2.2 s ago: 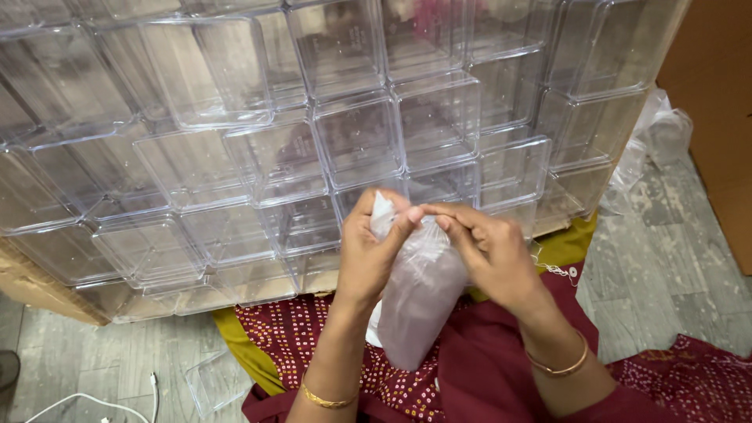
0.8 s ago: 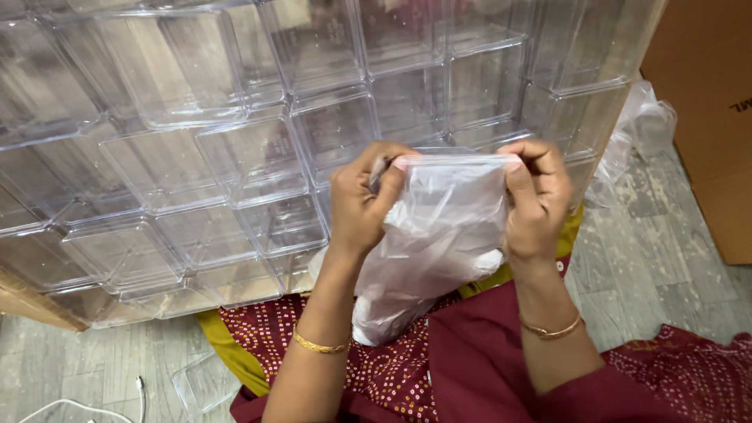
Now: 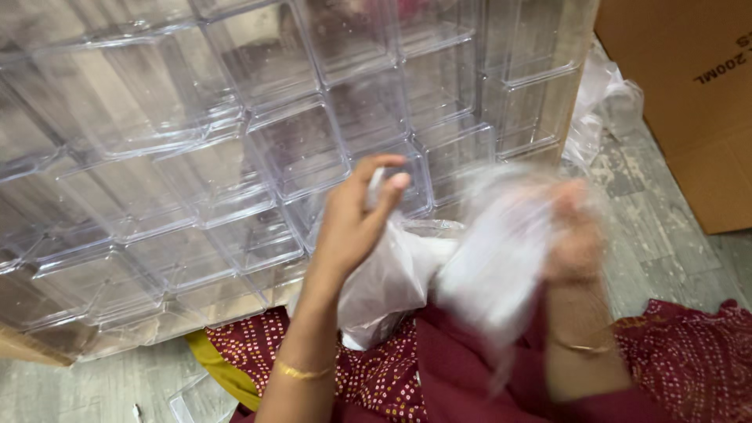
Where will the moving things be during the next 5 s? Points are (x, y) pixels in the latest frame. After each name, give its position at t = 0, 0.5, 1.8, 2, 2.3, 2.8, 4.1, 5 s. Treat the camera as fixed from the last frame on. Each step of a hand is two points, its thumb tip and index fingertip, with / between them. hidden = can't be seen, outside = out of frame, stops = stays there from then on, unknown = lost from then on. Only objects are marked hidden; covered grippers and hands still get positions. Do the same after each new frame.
thin translucent plastic bag: (503, 258) (601, 135) (587, 142) (587, 142) (587, 142) (587, 142) hidden hidden
clear plastic box: (508, 241) (603, 129) hidden hidden hidden hidden hidden hidden
thin translucent plastic bag: hidden (380, 279) (393, 295) (394, 294) (419, 275) (401, 247) (654, 162) hidden
clear plastic box: (392, 182) (392, 182) (392, 182) (392, 182) (392, 182) (397, 181) (650, 168) hidden
thin translucent plastic bag: hidden hidden hidden hidden hidden hidden (323, 239) (341, 232)
left hand: (402, 177)/(401, 163) (371, 198)/(391, 204) (389, 233)/(401, 222) (361, 232)/(375, 244) (373, 233)/(365, 235) (364, 202)/(353, 165) (303, 172)/(288, 145) (333, 176)/(340, 160)
right hand: (568, 209)/(522, 191) (631, 136)/(634, 133) (432, 210)/(422, 202) (434, 229)/(429, 243) (500, 211)/(480, 206) (464, 200)/(447, 171) (718, 168)/(698, 153) (641, 106)/(633, 105)

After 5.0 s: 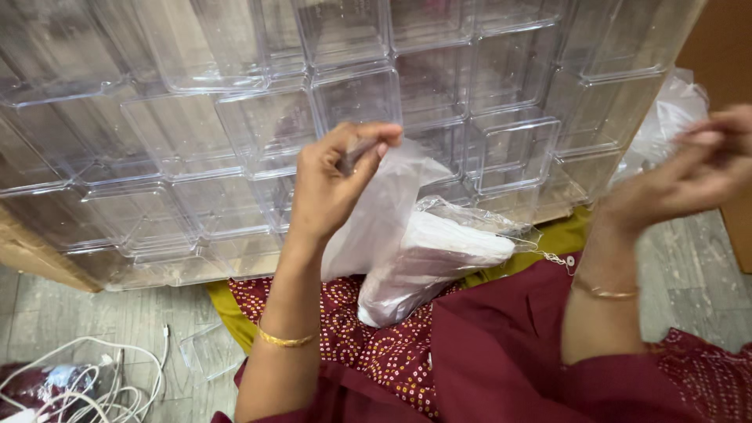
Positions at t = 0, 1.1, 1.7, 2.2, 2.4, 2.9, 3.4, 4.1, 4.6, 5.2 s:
thin translucent plastic bag: (378, 206) (406, 179) (412, 215) (306, 217) (204, 230) (370, 237) (335, 243) (359, 257) (360, 264) (365, 275)
clear plastic box: (356, 103) (356, 103) (360, 101) (358, 106) (358, 116) (383, 128) (307, 137) (381, 167) (406, 166) (406, 175)
clear plastic lid: hidden hidden hidden (361, 125) (362, 128) (459, 267) (466, 249) (446, 157) (428, 165) (429, 175)
left hand: (380, 148)/(390, 133) (337, 113)/(319, 121) (321, 115)/(317, 69) (251, 177)/(269, 169) (94, 143)/(84, 141) (343, 124)/(410, 121) (237, 146)/(358, 149) (351, 139)/(413, 181) (372, 138)/(418, 180) (368, 145)/(415, 170)
right hand: (716, 125)/(707, 122) (445, 86)/(431, 84) (435, 104)/(411, 80) (406, 129)/(414, 50) (374, 127)/(390, 56) (428, 100)/(417, 63) (457, 220)/(443, 202) (441, 222)/(474, 129) (430, 237)/(446, 99) (423, 247)/(450, 108)

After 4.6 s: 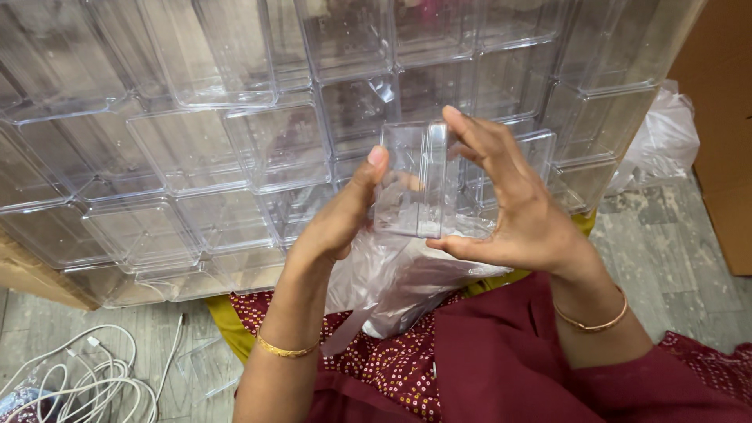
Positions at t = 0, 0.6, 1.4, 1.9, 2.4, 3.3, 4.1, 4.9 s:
thin translucent plastic bag: (364, 276) (370, 287) (358, 263) (414, 239) (419, 246) (428, 135) (652, 166) (659, 160)
clear plastic box: (411, 179) (412, 188) (417, 186) (426, 114) (426, 114) (427, 105) (652, 178) hidden
thin translucent plastic bag: hidden hidden hidden hidden hidden hidden (434, 204) (476, 247)
left hand: (375, 151)/(419, 191) (372, 159)/(417, 181) (388, 161)/(398, 189) (404, 193)/(399, 185) (364, 148)/(370, 140) (375, 70)/(376, 61) (440, 130)/(452, 120) (461, 169)/(465, 193)
right hand: (435, 248)/(452, 114) (429, 259)/(455, 123) (423, 258)/(459, 129) (404, 110)/(461, 56) (560, 208)/(524, 237) (463, 66)/(464, 62) (681, 185)/(684, 179) (583, 182)/(552, 213)

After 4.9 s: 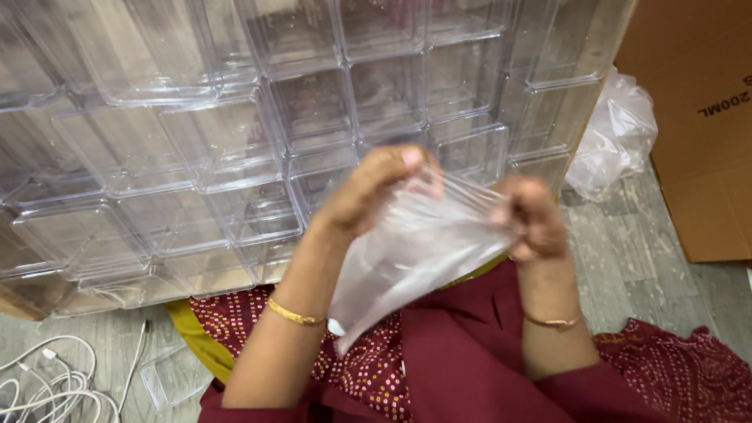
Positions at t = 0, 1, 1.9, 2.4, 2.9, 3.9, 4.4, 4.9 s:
thin translucent plastic bag: (423, 241) (444, 213) (391, 157) (638, 135) (604, 152) stops
clear plastic box: (470, 155) (459, 154) (398, 108) (647, 135) hidden hidden hidden hidden
thin translucent plastic bag: hidden (310, 262) (359, 302) (331, 322) (358, 256) (341, 211) (263, 114) (242, 150)
clear plastic box: (294, 35) (294, 35) (294, 35) (294, 35) (294, 35) (294, 35) (294, 35) (228, 56)
left hand: (416, 164)/(424, 189) (423, 152)/(422, 139) (352, 65)/(347, 76) (361, 202)/(363, 170) (359, 225)/(359, 215) (327, 167)/(326, 167) (142, 62)/(129, 89) (131, 55)/(146, 41)
right hand: (537, 174)/(510, 206) (513, 166)/(502, 127) (431, 69)/(398, 84) (705, 144)/(677, 122) (677, 106)/(700, 94) (356, 140)/(351, 133) (284, 20)/(276, 33) (307, 33)/(277, 18)

